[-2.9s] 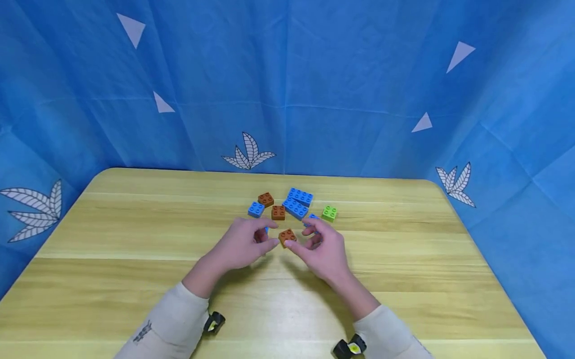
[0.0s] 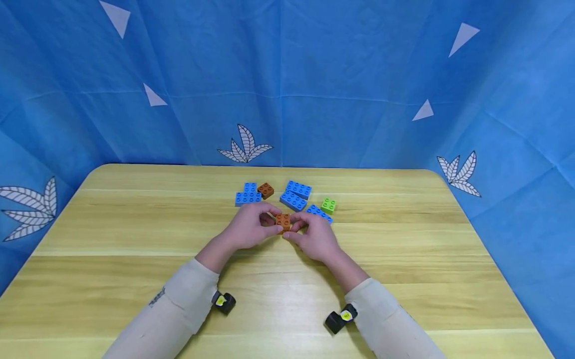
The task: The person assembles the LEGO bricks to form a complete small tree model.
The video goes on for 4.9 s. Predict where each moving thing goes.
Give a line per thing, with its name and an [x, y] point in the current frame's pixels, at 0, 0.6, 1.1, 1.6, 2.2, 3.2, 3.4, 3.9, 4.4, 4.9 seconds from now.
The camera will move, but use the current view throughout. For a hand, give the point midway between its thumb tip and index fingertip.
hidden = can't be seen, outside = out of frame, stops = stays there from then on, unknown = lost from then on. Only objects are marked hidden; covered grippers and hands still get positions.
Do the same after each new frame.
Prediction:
brown square brick: [265, 189] [265, 189] [265, 189] [265, 189] [265, 190] [269, 195] [275, 201] [282, 215] stops
long blue brick: [249, 198] [249, 198] [249, 198] [242, 196] [236, 195] stops
left hand: [285, 221] [286, 221] [286, 219] [272, 203] [267, 191] [272, 194] [276, 200] [284, 213] [286, 216] [288, 216]

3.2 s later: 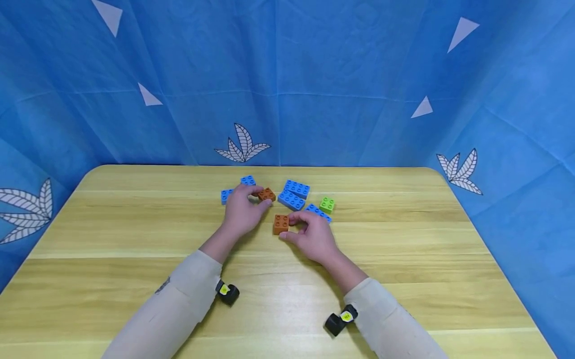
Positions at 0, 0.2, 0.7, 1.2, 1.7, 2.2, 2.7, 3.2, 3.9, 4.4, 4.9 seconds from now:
brown square brick: [267, 195] [272, 201] [279, 215] [281, 218] stops
long blue brick: [227, 196] [227, 196] [227, 196] [227, 196] [227, 196] [227, 196] [230, 196] [232, 196] [233, 206] [251, 208] [263, 213]
left hand: [270, 194] [274, 200] [282, 214] [284, 216] [286, 217] [286, 216] [262, 198] [240, 194] [239, 203] [260, 207] [273, 211]

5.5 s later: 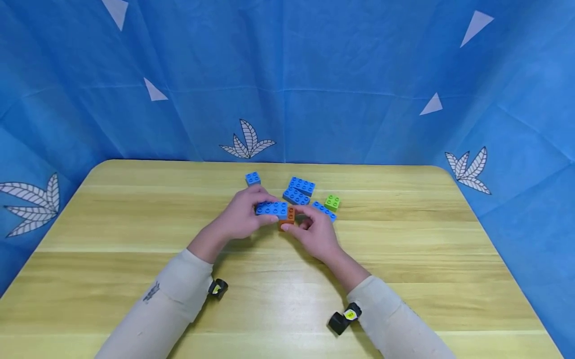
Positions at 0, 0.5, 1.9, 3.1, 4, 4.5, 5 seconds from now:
long blue brick: [324, 210] [321, 212] [305, 212] stops
long blue brick: [296, 197] [296, 197] [296, 197] [296, 197] [297, 198] [276, 197] [268, 185]
left hand: [281, 209] [281, 209] [283, 211] [279, 217] [283, 198] [270, 200] [272, 184]
right hand: [287, 216] [318, 215] [308, 211] stops

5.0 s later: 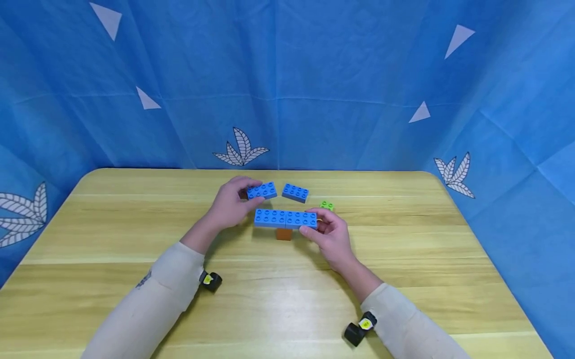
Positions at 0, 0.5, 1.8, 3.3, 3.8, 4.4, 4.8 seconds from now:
long blue brick: [261, 191] [273, 203] [279, 214] stops
small blue square brick: [246, 185] [246, 185] [246, 185] [246, 184] [246, 185] [264, 183] [287, 189]
left hand: [266, 190] [278, 201] [284, 212] [249, 180] [252, 183] [271, 182] [293, 189]

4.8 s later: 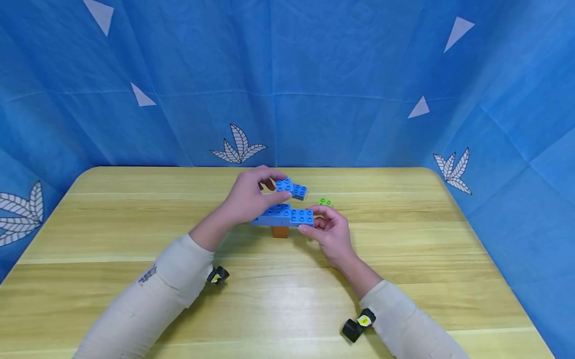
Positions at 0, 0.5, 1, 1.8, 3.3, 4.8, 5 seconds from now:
small blue square brick: [284, 186] [298, 203] [298, 211] stops
left hand: [291, 186] [304, 204] [296, 211] [273, 216] stops
right hand: [305, 218] [305, 219] [305, 220] [302, 202] [300, 204] [299, 188] [301, 187]

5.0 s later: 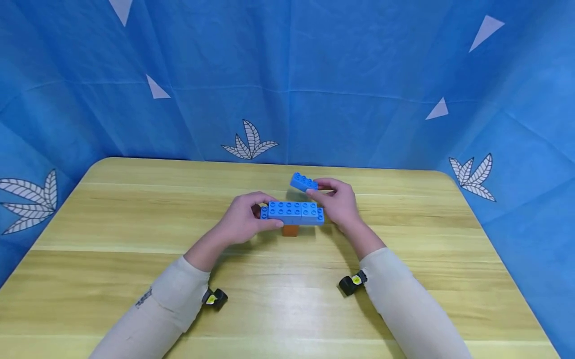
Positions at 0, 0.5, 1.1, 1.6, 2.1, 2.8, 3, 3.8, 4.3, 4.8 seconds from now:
long blue brick: [305, 183] [307, 184] [297, 201] [296, 203] stops
lime green square brick: [343, 195] [343, 195] [343, 195] [343, 195] [343, 195] [343, 195] [343, 195] [337, 192] [328, 186] [307, 192]
left hand: [284, 214] [284, 214] [285, 212] [286, 200] [285, 202] [285, 201] [286, 208] stops
right hand: [312, 186] [316, 187] [307, 202] [304, 204] [303, 204] [304, 204] [317, 208] [341, 191] [330, 187] [308, 192]

